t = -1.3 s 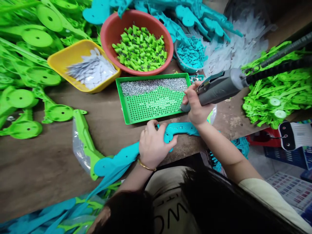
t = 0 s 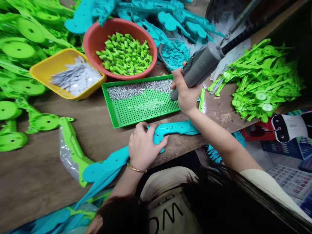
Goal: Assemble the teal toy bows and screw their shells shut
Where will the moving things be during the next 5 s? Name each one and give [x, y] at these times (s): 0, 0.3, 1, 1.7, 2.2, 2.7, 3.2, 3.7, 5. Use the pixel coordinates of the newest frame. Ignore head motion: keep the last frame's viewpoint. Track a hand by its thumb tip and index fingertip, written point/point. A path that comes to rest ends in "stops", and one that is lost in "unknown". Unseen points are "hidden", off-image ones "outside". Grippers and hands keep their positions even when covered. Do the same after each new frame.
grey electric screwdriver: [199, 68] [194, 71] [229, 72] [225, 114] [236, 75] [196, 71] [260, 95] [233, 120] [269, 136]
teal toy bow with green blades: [156, 135] [156, 136] [150, 140] [144, 142] [144, 142] [140, 140] [142, 140] stops
left hand: [164, 136]/[157, 125] [164, 136]/[157, 125] [158, 139]/[149, 127] [185, 141]/[183, 127] [184, 139]/[184, 127] [182, 140]/[182, 127] [183, 139]/[181, 125] stops
right hand: [174, 65]/[174, 71] [169, 74]/[166, 73] [191, 77]/[191, 65] [193, 123]/[195, 117] [191, 90]/[188, 89] [168, 75]/[170, 72] [220, 105]/[224, 89] [200, 130]/[196, 126] [233, 144]/[234, 122]

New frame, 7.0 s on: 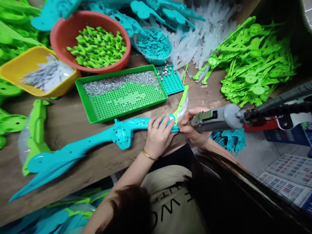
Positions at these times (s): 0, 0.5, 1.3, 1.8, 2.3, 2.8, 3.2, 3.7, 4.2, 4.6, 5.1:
grey electric screwdriver: [215, 120] [256, 105] [213, 85] [146, 54] [147, 58] [201, 86] [190, 87] [150, 54] [190, 36] [213, 59] [208, 59]
teal toy bow with green blades: [122, 134] [124, 135] [106, 145] [100, 141] [99, 139] [102, 140] [101, 139] [100, 141] [99, 141] [100, 139] [101, 139]
left hand: [174, 132]/[175, 120] [172, 136]/[171, 138] [181, 139]/[182, 144] [183, 138]/[185, 144] [135, 139]/[139, 137] [174, 143]/[168, 122] [175, 141]/[168, 123] stops
right hand: [177, 131]/[182, 116] [210, 109]/[200, 105] [176, 101]/[173, 92] [117, 62]/[125, 62] [121, 65]/[129, 66] [183, 101]/[186, 87] [170, 106]/[173, 101] [127, 60]/[127, 64] [169, 49]/[175, 30] [193, 64]/[194, 57] [188, 65]/[190, 64]

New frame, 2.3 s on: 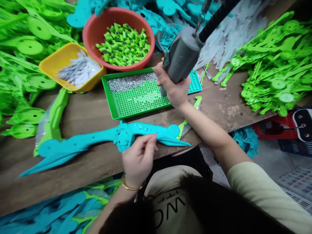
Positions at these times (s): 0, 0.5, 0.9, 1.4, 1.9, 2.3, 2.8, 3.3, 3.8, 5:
grey electric screwdriver: [181, 58] [259, 98] [236, 96] [183, 54] [246, 37] [253, 63] [244, 62] [237, 68] [299, 36] [299, 36]
left hand: [155, 138]/[157, 136] [189, 144]/[184, 124] [190, 143]/[184, 124] [189, 143]/[184, 125] [189, 142]/[183, 125] [189, 142]/[184, 125] [188, 142]/[183, 125] [176, 145]/[177, 131] unknown
right hand: [153, 64]/[156, 65] [216, 107]/[218, 92] [196, 110]/[197, 104] [155, 59]/[153, 63] [213, 51]/[221, 30] [224, 66]/[224, 58] [216, 67]/[216, 64] [210, 82]/[209, 69] [229, 136]/[246, 121] [245, 148]/[243, 132]

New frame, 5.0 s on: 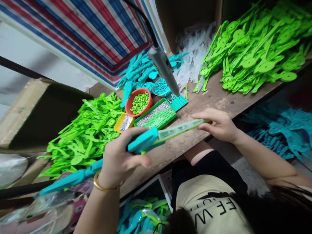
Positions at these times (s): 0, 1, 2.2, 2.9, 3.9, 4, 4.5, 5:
teal toy bow with green blades: [102, 164] [104, 162] [154, 140] [160, 138] [174, 128] [171, 128] [163, 138] [160, 145]
left hand: [152, 159]/[147, 131] [145, 131]/[140, 121] unknown
right hand: [197, 127]/[192, 117] [195, 132]/[190, 115] [194, 93]/[190, 95] [158, 141]/[158, 138] [132, 175]/[130, 162] [134, 177]/[130, 158] [181, 127]/[174, 125] [178, 135]/[174, 130]

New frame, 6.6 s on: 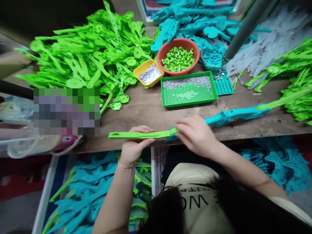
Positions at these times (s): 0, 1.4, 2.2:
teal toy bow with green blades: [223, 118] [154, 141] [96, 159]
left hand: [153, 139]/[146, 133] [149, 157]/[138, 146] [101, 163]/[81, 162]
right hand: [180, 134]/[177, 128] [170, 140]/[156, 132] [147, 81]/[149, 75]

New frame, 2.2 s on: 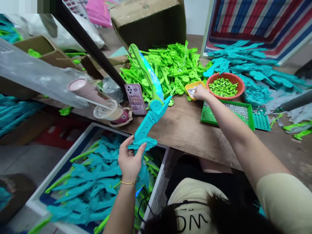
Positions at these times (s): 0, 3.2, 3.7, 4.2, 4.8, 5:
teal bow half shell: hidden hidden outside outside [230, 113] [237, 96]
right hand: [193, 94]/[195, 91] outside outside outside [258, 131]/[254, 126] [252, 112]/[247, 112]

